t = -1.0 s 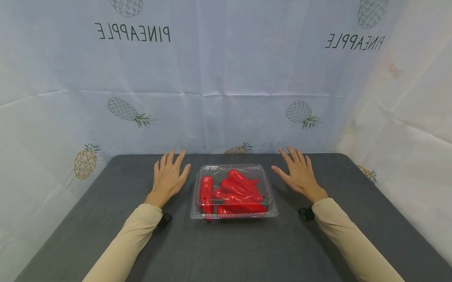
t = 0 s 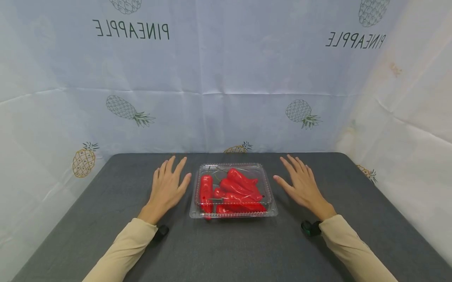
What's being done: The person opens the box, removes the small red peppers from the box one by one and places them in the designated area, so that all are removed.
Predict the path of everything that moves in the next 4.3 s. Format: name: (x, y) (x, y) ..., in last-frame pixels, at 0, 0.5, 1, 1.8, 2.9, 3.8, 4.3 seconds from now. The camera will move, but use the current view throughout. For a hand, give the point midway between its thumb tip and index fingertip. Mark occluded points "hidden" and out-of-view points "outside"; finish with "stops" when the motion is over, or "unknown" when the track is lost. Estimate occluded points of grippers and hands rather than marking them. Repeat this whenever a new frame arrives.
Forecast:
left hand: (186, 167) (187, 173) (186, 179) (191, 191) (190, 214) (190, 220) (190, 221)
right hand: (280, 169) (279, 177) (278, 185) (271, 197) (269, 201) stops

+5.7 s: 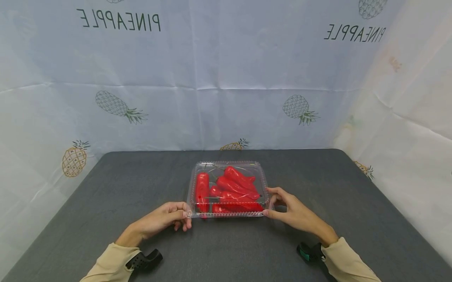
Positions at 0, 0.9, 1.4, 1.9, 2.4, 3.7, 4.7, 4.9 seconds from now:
left hand: (187, 220) (190, 218) (189, 219) (188, 217) (190, 216) (190, 214) (192, 209) (191, 208)

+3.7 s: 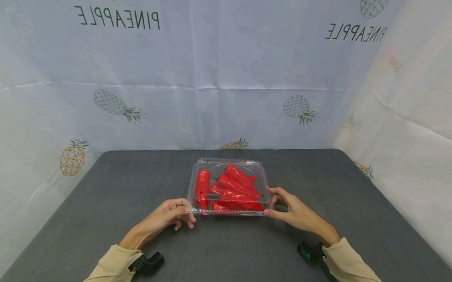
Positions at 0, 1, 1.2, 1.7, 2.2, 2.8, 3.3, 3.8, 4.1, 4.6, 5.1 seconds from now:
right hand: (267, 204) (267, 200) (267, 200) (269, 206) (271, 212) stops

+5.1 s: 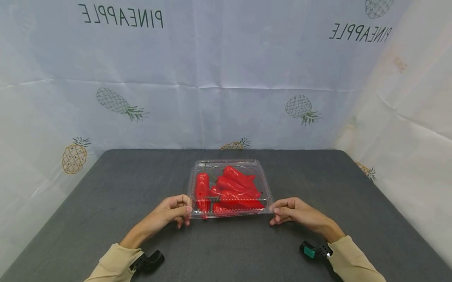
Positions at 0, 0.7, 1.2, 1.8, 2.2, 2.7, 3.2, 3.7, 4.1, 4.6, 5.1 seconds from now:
left hand: (189, 212) (190, 213) (190, 213) (190, 212) (189, 211) (190, 210) (187, 199) (190, 197) (194, 199) stops
right hand: (272, 216) (272, 216) (272, 216) (273, 217) (272, 211) (273, 194) (271, 196) (271, 194) (270, 193) (270, 179) (267, 166)

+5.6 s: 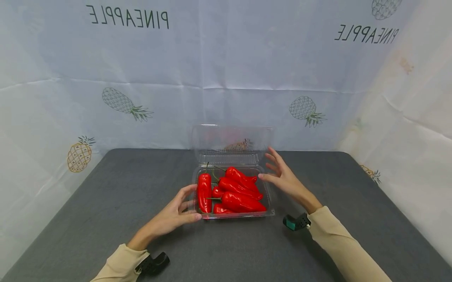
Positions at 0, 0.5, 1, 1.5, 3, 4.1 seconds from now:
right hand: (265, 161) (261, 167) (260, 174) (262, 169) (237, 185) (239, 184)

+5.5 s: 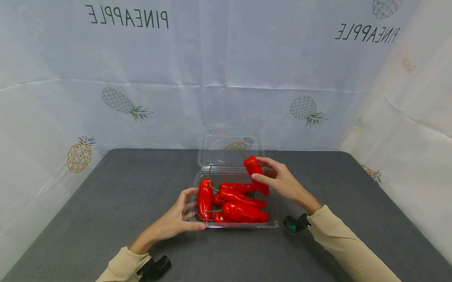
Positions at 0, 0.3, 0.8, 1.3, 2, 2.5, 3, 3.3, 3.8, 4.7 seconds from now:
small red pepper: (257, 174) (266, 171) (276, 168) (282, 166) (281, 166) (282, 166) (282, 167) (281, 168) (282, 168) (279, 173)
right hand: (255, 170) (263, 164) (274, 161) (280, 158) (280, 157) (281, 158) (279, 159) (279, 160) (280, 162) (278, 168)

